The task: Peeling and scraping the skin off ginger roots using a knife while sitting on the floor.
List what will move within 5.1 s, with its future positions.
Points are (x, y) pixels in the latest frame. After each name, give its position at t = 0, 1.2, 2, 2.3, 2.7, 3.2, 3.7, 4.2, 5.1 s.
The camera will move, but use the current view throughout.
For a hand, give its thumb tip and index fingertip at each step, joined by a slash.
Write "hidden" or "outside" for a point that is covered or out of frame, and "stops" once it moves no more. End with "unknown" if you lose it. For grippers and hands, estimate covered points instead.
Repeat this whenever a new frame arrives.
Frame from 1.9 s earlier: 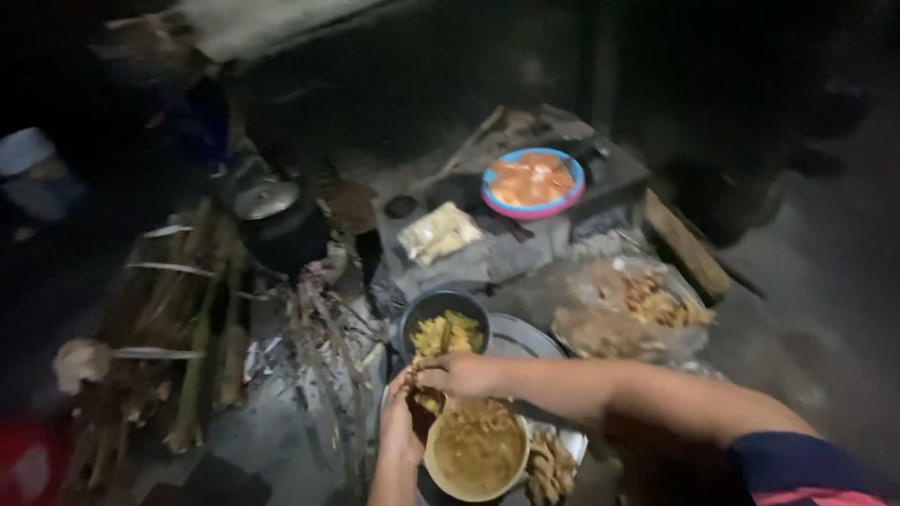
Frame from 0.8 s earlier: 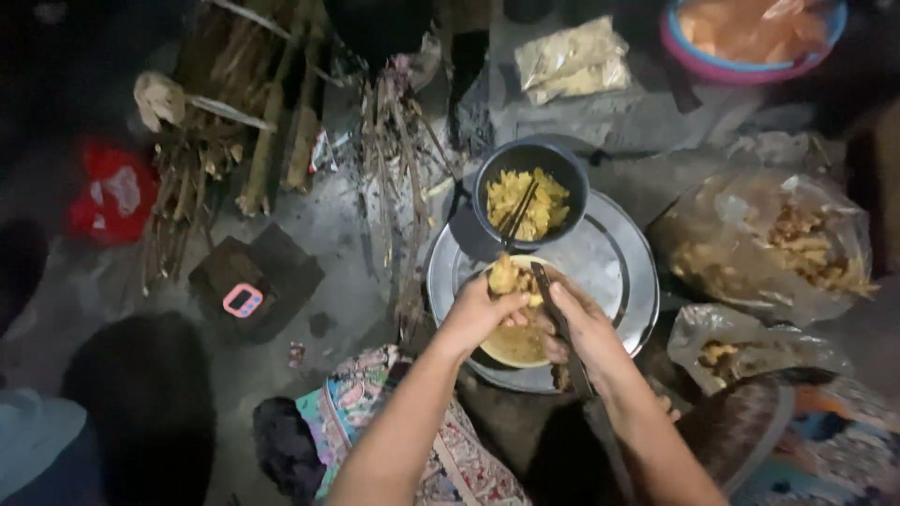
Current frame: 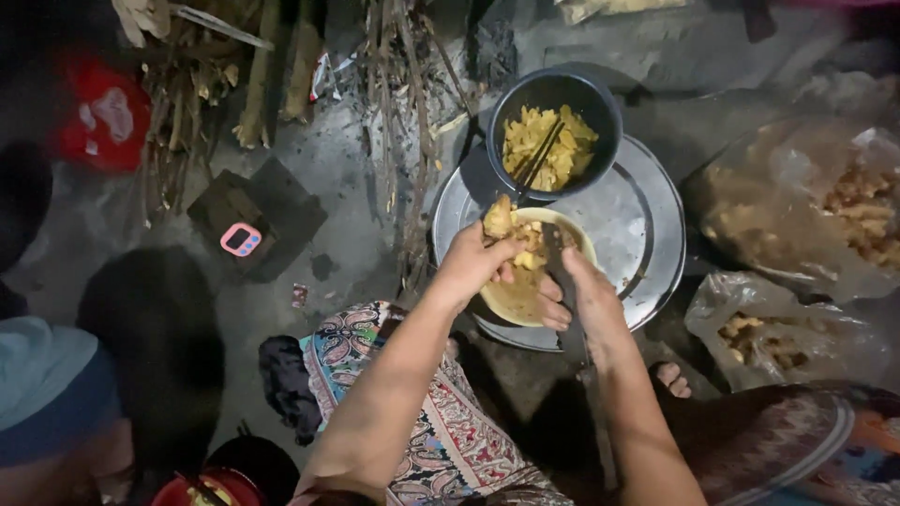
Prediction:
long dark-bladed knife: (582, 351) (571, 363) (575, 362) (569, 362) (570, 366) (580, 362) (582, 361) (571, 362) (584, 353)
left hand: (525, 247)/(513, 241) (518, 245)/(508, 235) (516, 245)/(509, 236) (514, 250)/(510, 233) (520, 255)/(511, 233) (517, 258)/(523, 228) (505, 246)/(501, 193) (518, 244)/(502, 214) (512, 241)/(496, 209)
right hand: (575, 235)/(546, 280) (551, 259)/(536, 239) (569, 250)/(558, 298) (557, 256)/(535, 237) (560, 254)/(536, 239) (569, 253)/(550, 232) (571, 251)/(557, 236) (551, 258)/(552, 230) (579, 250)/(564, 224)

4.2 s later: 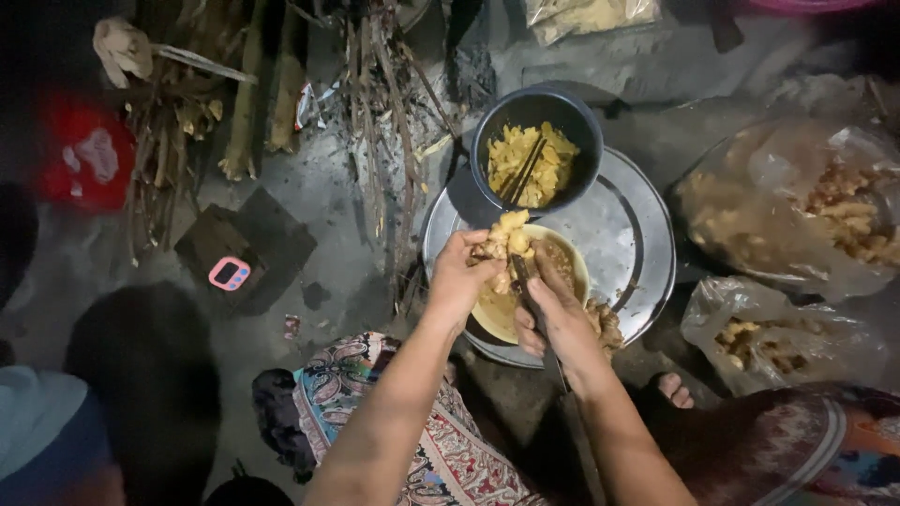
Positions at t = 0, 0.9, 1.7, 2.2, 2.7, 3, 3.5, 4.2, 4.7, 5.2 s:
long dark-bladed knife: (562, 382) (575, 372) (567, 380) (575, 376) (567, 378) (570, 377) (556, 385) (577, 367) (586, 375) (559, 387)
left hand: (503, 265)/(485, 235) (496, 262)/(478, 231) (504, 268)/(490, 232) (500, 270)/(492, 235) (514, 280)/(508, 234) (503, 278)/(499, 234) (497, 272)/(492, 236) (495, 264)/(496, 239) (490, 264)/(491, 233) (496, 264)/(493, 241)
right hand: (534, 278)/(534, 249) (561, 269)/(545, 242) (543, 279)/(535, 252) (560, 268)/(543, 277) (542, 279)/(538, 255) (549, 274)/(538, 252) (536, 294)/(529, 301) (563, 267)/(542, 247) (571, 263)/(551, 288) (526, 297)/(540, 254)

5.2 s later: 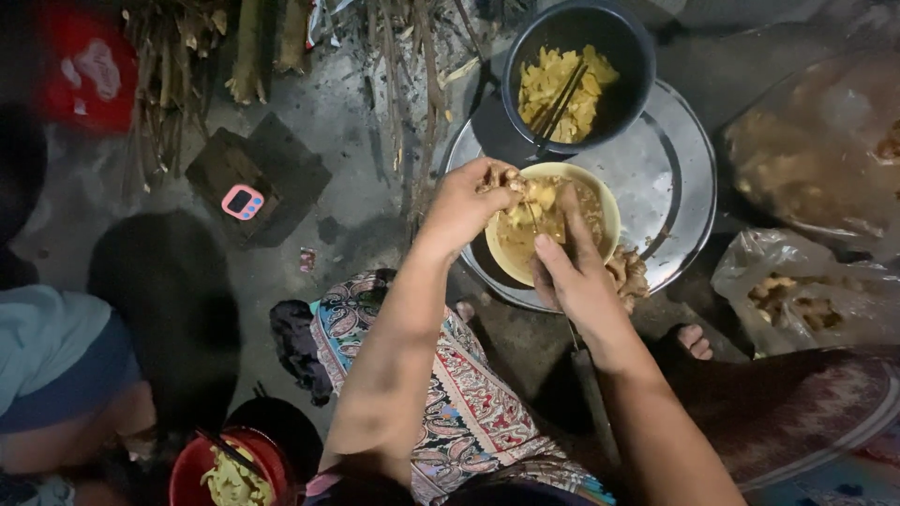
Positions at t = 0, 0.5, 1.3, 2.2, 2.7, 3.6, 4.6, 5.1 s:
knobby, partly peeled ginger root: (512, 190) (522, 180) (526, 179) (511, 184) (508, 186) (514, 188) (514, 186) (508, 181)
left hand: (514, 201)/(513, 176) (532, 194)/(517, 153) (519, 188)/(514, 154) (522, 187)/(501, 174) (523, 191)/(504, 181) (514, 193)/(510, 177) (505, 186)/(504, 175) (502, 176)/(497, 168)
right hand: (545, 236)/(564, 190) (566, 223)/(559, 199) (547, 236)/(551, 201) (526, 239)/(541, 206) (539, 237)/(532, 206) (556, 230)/(531, 210) (575, 212)/(561, 267) (552, 216)/(526, 200)

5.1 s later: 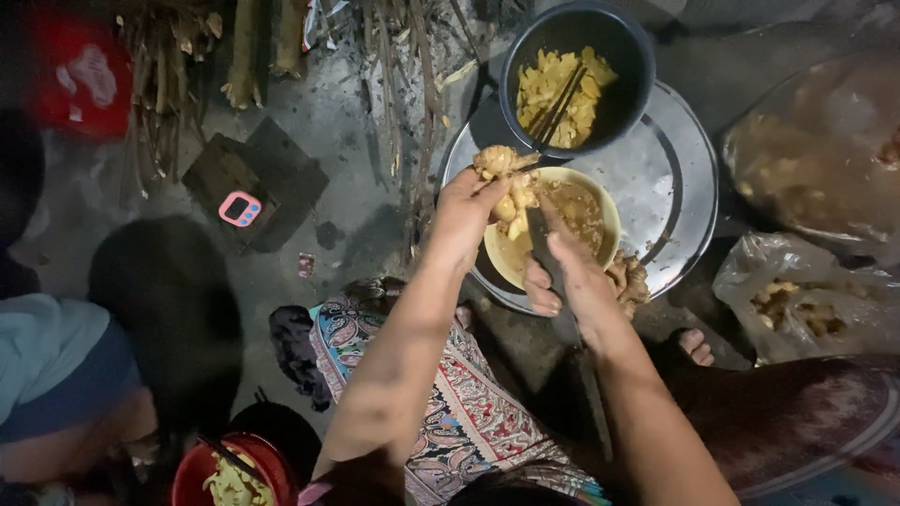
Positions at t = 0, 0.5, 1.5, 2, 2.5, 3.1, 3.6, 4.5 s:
long dark-bladed knife: (572, 332) (582, 325) (585, 324) (584, 325) (584, 325) (578, 328) (583, 313) (594, 319)
knobby, partly peeled ginger root: (509, 184) (512, 183) (516, 190) (517, 187) (509, 186) (508, 188) (515, 184) (536, 192)
left hand: (503, 179)/(497, 171) (507, 178)/(498, 171) (509, 188)/(505, 177) (510, 190)/(501, 170) (511, 180)/(505, 173) (507, 193)/(496, 188) (508, 199)/(500, 177) (522, 208)/(515, 178)
right hand: (553, 223)/(527, 205) (576, 215)/(563, 271) (584, 216)/(570, 270) (581, 216)/(567, 269) (583, 215)/(566, 269) (578, 220)/(561, 273) (575, 207)/(563, 254) (573, 206)/(571, 188)

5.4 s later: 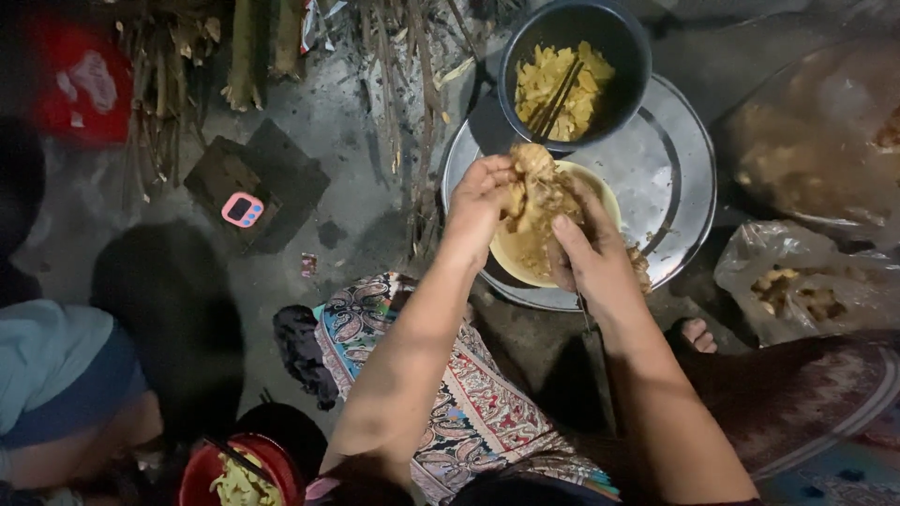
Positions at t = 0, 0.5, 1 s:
long dark-bladed knife: (584, 316) (576, 319) (564, 316)
left hand: (508, 201)/(509, 161) (521, 192)/(521, 174) (509, 207)/(518, 182)
right hand: (562, 217)/(568, 182) (548, 230)/(550, 196) (527, 239)/(573, 179)

